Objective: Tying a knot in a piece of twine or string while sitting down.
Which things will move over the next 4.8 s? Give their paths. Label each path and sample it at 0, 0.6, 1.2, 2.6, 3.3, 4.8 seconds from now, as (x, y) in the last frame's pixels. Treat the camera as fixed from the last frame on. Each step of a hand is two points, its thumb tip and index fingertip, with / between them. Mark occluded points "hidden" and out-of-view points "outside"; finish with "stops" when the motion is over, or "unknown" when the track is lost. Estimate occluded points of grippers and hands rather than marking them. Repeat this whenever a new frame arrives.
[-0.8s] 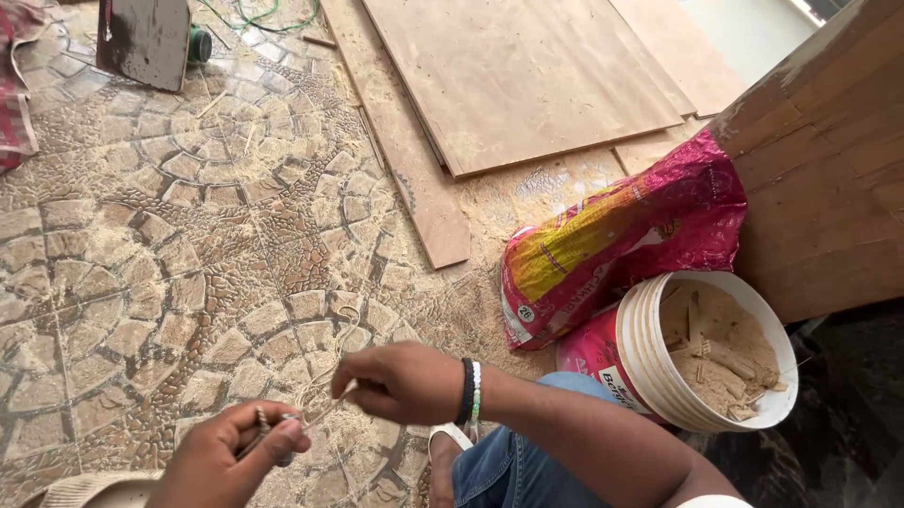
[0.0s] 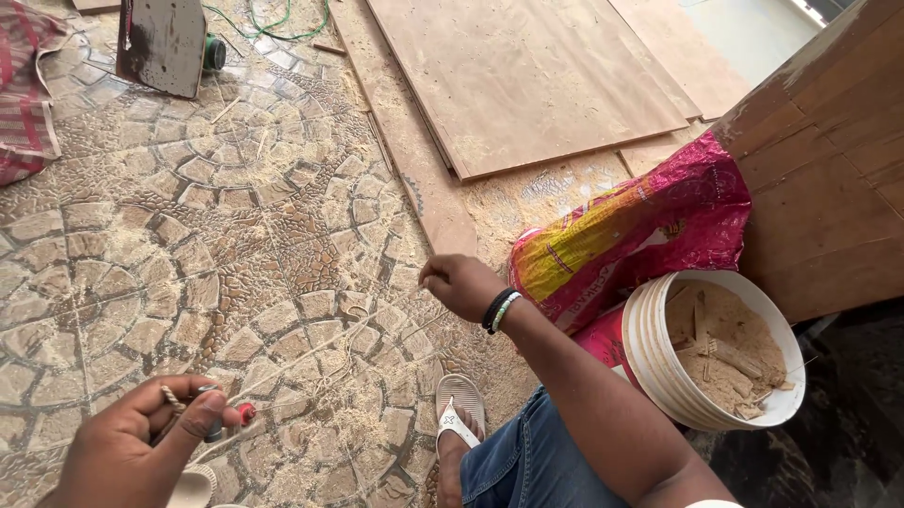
beige twine: (318, 349) (302, 431) (306, 435) (337, 429) (184, 365) (342, 425)
small dark cylindrical tool: (172, 425) (258, 428) (327, 431) (293, 445) hidden (321, 432)
left hand: (213, 400)/(208, 394) (329, 427)/(318, 426) (339, 438)/(329, 420) (328, 442)/(315, 447) (56, 423)/(71, 433) (351, 436)/(345, 418)
right hand: (427, 282)/(425, 284) (335, 468)/(312, 421) (337, 449)/(324, 422) (351, 434)/(340, 428) (359, 358)/(362, 364) (355, 427)/(350, 433)

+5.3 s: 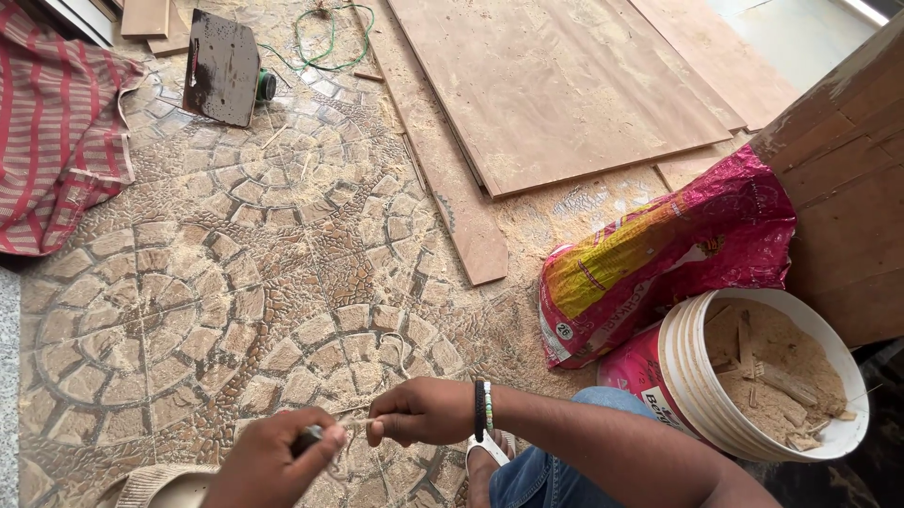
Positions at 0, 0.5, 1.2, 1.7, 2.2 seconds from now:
beige twine: (355, 422) (177, 387) (365, 421) (371, 428) (373, 422)
small dark cylindrical tool: (307, 437) (319, 430) (337, 421) (333, 428) (342, 423)
left hand: (334, 435)/(328, 447) (20, 395)/(52, 400) (363, 415)/(359, 419) (365, 424)/(358, 439) (373, 420)/(367, 426)
right hand: (374, 434)/(376, 443) (376, 406)/(381, 421) (377, 438)/(375, 435) (377, 419)/(376, 418) (376, 412)/(376, 416)

